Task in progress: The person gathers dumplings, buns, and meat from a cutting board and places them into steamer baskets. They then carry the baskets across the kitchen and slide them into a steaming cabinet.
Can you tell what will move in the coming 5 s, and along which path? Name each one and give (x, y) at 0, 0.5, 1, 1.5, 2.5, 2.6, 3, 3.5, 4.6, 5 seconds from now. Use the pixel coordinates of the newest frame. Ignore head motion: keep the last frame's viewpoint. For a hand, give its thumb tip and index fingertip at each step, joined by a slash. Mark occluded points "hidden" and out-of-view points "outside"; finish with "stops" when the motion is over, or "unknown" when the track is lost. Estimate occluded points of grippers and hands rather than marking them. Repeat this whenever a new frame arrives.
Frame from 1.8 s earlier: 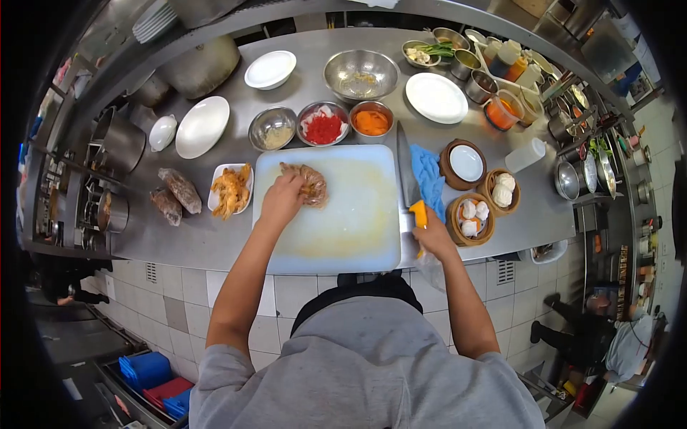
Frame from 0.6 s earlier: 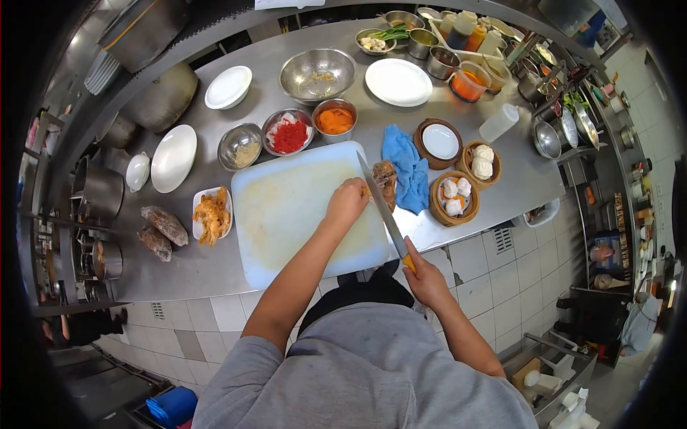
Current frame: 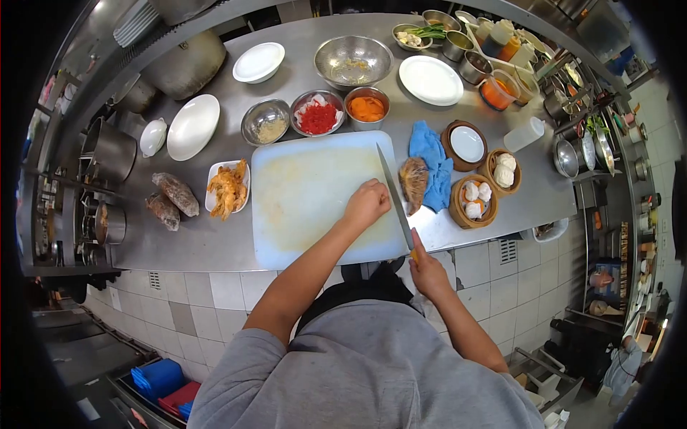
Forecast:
knife with yellow handle: (398, 206) (323, 196) (308, 188) stops
portion of brown marinated meat: (414, 182) (414, 182) (414, 182) (421, 174) (473, 136) (476, 136) (464, 141) (465, 142) (465, 144) (470, 144)
clear plastic wrapping: (414, 186) (414, 186) (414, 186) (423, 176) (500, 160) (503, 159) (498, 165) (505, 161) (544, 203) (562, 223)
left hand: (386, 205)/(382, 202) (306, 240)/(300, 238) (374, 224)/(372, 221) (427, 202)/(435, 180) (471, 146)/(468, 140) (469, 131)/(467, 121) (457, 131)/(456, 124) (457, 131)/(453, 127) (462, 128)/(462, 118) (481, 129)/(482, 116)
right hand: (412, 264)/(416, 231) (364, 244)/(352, 218) (378, 246)/(377, 225) (444, 231)/(443, 225) (495, 152)/(485, 138) (495, 140)/(489, 127) (486, 140)/(486, 138) (485, 130)/(487, 127) (557, 181)/(555, 178) (575, 199)/(573, 197)

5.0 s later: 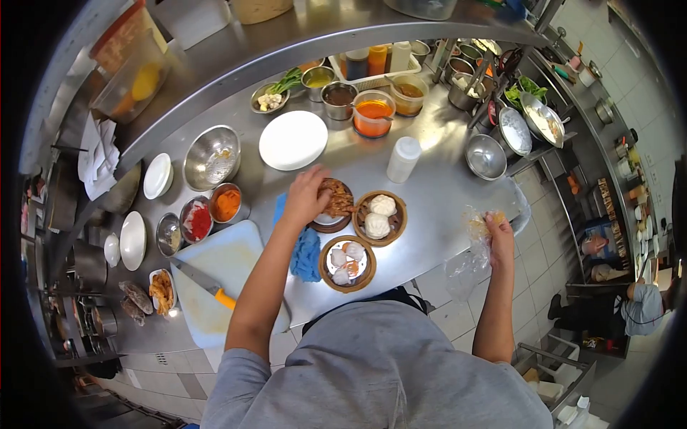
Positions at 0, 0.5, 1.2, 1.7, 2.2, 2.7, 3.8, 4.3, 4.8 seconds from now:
portion of brown marinated meat: (336, 198) (339, 204) (320, 202) stops
clear plastic wrapping: (472, 254) (570, 193) hidden hidden hidden hidden hidden hidden hidden
blue cloth: (304, 251) (304, 251) (295, 242) (289, 248) (292, 253) stops
dark bamboo steamer basket with white dish: (330, 206) (330, 206) (330, 206) (325, 206) (305, 211) stops
left hand: (323, 190)/(321, 173) (345, 215)/(344, 195) (298, 249)/(293, 243) (289, 260)/(276, 251) (184, 307)/(178, 304) stops
right hand: (489, 216)/(486, 214) (592, 195)/(591, 196) (477, 191)/(476, 184) (339, 179)/(335, 176) (185, 226)/(182, 222) (176, 243)/(177, 239) (214, 214)/(213, 210) (198, 219)/(200, 213) (231, 191)/(232, 189)

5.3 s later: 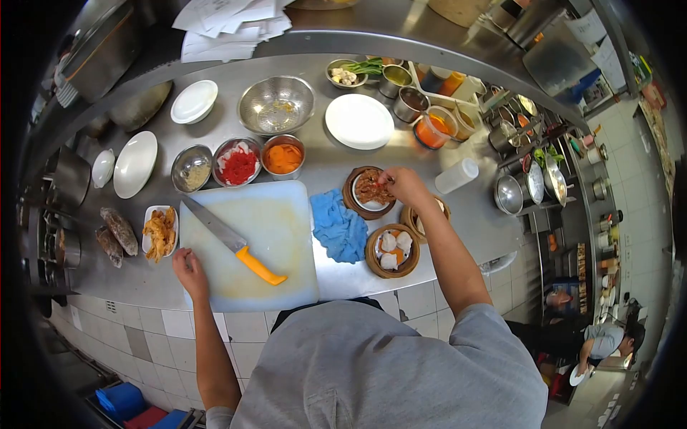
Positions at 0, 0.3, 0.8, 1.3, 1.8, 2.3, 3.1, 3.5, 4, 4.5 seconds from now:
blue cloth: (338, 225) (338, 225) (336, 238) (346, 247) stops
bamboo steamer basket with dumplings: (392, 250) (392, 250) (394, 272) (403, 235) (381, 186) (375, 187) (389, 189) stops
bamboo steamer basket with two buns: (425, 218) (425, 218) (425, 218) (425, 218) (425, 218) (425, 218) (426, 218) (429, 219) (423, 219) (432, 237)
dark bamboo steamer basket with white dish: (368, 192) (368, 192) (368, 192) (372, 192) (374, 206) (375, 209) hidden hidden hidden hidden
left hand: (192, 254)/(189, 251) (247, 236)/(244, 232) (342, 249)/(337, 246) (352, 185)/(349, 172) (347, 172)/(347, 178) (351, 173)/(349, 180) (385, 207)/(405, 196) (383, 203)/(400, 194) (392, 205)/(404, 186) (397, 197)/(396, 175)
right hand: (387, 184)/(386, 178) (423, 256)/(427, 255) (414, 281)/(415, 279) (430, 243)/(427, 243) (409, 183)/(406, 186) (401, 178)/(401, 187) (441, 236)/(449, 218) (447, 231)/(449, 219) (438, 223)/(441, 215) (451, 240)/(453, 227)

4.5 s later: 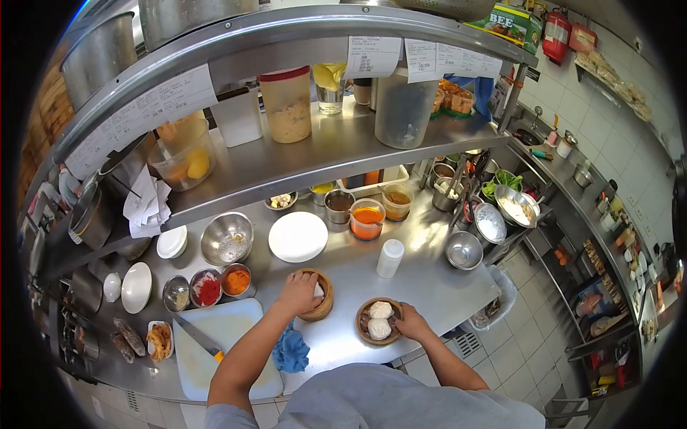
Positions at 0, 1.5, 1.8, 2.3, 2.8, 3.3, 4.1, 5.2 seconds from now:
bamboo steamer basket with two buns: (379, 322) (305, 285) stops
white paper order ticket: (372, 57) (372, 57) (372, 57) (242, 101) (230, 85) (230, 85) (230, 85) hidden
white paper order ticket: (423, 60) (423, 60) (423, 60) (423, 60) (423, 60) (426, 61) (358, 60) (358, 60)
left hand: (320, 298)/(315, 279) (275, 290)/(282, 287) (271, 306)/(279, 301) (260, 328)/(269, 323) (254, 333)/(265, 328) (261, 328)/(272, 325) (258, 333)/(269, 329) (272, 317)/(277, 312)
right hand: (395, 319)/(398, 307) (335, 270)/(336, 265) (383, 116)/(372, 107) (233, 117)/(244, 109) (416, 97)/(420, 97) (427, 70)/(430, 72) (397, 88)/(392, 93) (371, 162)/(352, 179)

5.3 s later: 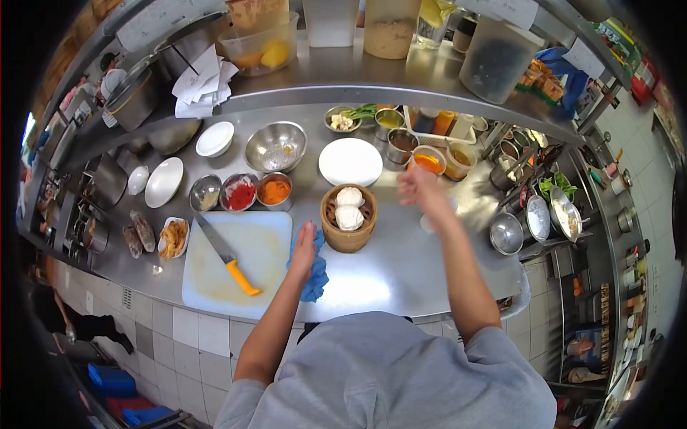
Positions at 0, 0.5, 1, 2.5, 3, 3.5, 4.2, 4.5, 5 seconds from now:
bamboo steamer basket with dumplings: (349, 235) (364, 246) (372, 292) (544, 377) (599, 321) (608, 263) (593, 185) (579, 155) (553, 99)
bamboo steamer basket with two buns: (349, 211) (368, 227) (379, 283) (551, 371) (605, 319) (608, 257) (593, 182) (580, 152) (552, 96)
dark bamboo steamer basket with white dish: (348, 246) (364, 257) hidden hidden hidden (615, 268) hidden hidden hidden
left hand: (306, 226)/(310, 224) (342, 208)/(363, 217) (351, 258)/(364, 269) (544, 356)/(539, 367) (604, 310)/(603, 318) (608, 251)/(609, 256) (590, 179)/(592, 178) (577, 150)/(578, 148) (550, 94)/(551, 94)
right hand: (417, 168)/(404, 174) (396, 236)/(386, 238) (407, 291)/(395, 282) (570, 392)/(552, 389) (614, 331)/(606, 329) (633, 270)/(626, 264) (598, 178)/(591, 179) (584, 146)/(582, 145) (585, 165)/(586, 167)

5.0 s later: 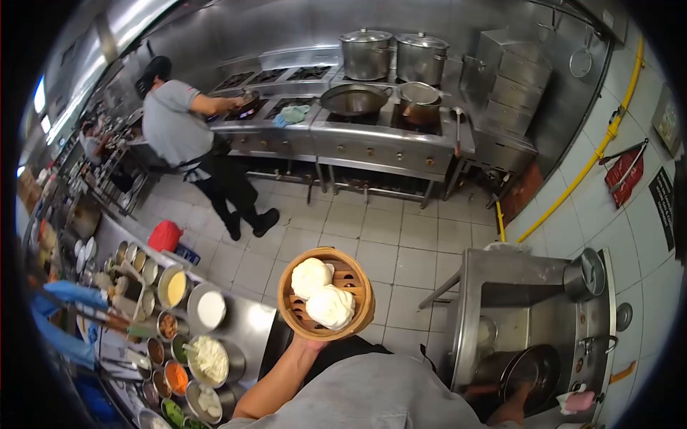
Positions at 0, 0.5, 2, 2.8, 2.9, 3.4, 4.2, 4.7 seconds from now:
bamboo steamer basket with dumplings: (333, 301) (411, 169) (474, 121) (469, 139) (470, 140) (475, 143) (478, 127) (490, 126)
bamboo steamer basket with two buns: (324, 294) (401, 161) (474, 117) (470, 133) (472, 134) (481, 113) (503, 122) (496, 101)
steel steamer drawer with slatted rack: (506, 118) (506, 118) (512, 132) (512, 124) stops
left hand: (300, 292)/(322, 287) (393, 157)/(404, 160) (464, 114)/(471, 117) (456, 131)/(463, 134) (456, 131)/(463, 135) (455, 131)/(464, 137) (465, 118)/(474, 123) (473, 124)/(481, 129)
right hand: (524, 379)/(527, 380) (567, 260)/(574, 255) (520, 142)/(521, 143) (515, 124)/(514, 124) (513, 123)/(511, 123) (494, 101)/(492, 101) (511, 123)/(512, 125) (497, 115)/(496, 118)

